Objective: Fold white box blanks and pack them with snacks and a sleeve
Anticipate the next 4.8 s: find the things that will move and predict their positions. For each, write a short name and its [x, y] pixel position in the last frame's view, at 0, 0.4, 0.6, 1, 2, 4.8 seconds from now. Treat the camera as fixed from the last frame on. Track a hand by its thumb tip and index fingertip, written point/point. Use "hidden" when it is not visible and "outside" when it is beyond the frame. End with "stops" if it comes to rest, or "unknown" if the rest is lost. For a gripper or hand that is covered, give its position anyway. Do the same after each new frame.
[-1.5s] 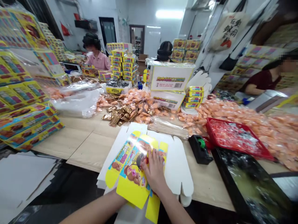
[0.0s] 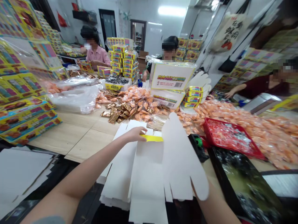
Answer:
white box blank with yellow printed side: [162, 167] [160, 167] [173, 163] [175, 160] [169, 153] [148, 148]
left hand: [146, 139]/[148, 133] [146, 139]/[148, 139] [151, 141]/[148, 139] [151, 136]/[150, 135] [144, 206]/[151, 172] [148, 175]/[154, 174]

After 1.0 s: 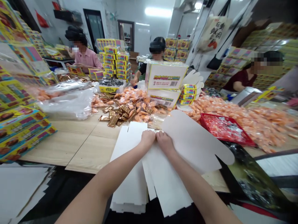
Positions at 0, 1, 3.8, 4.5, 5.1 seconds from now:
white box blank with yellow printed side: [179, 157] [174, 151] [153, 148] [153, 151] hidden
thin wrapped wooden stick: hidden hidden [158, 156] [150, 157] [150, 157]
left hand: [154, 135]/[153, 135] [156, 206]/[159, 171] [156, 174]/[162, 172] [153, 177]/[156, 177] unknown

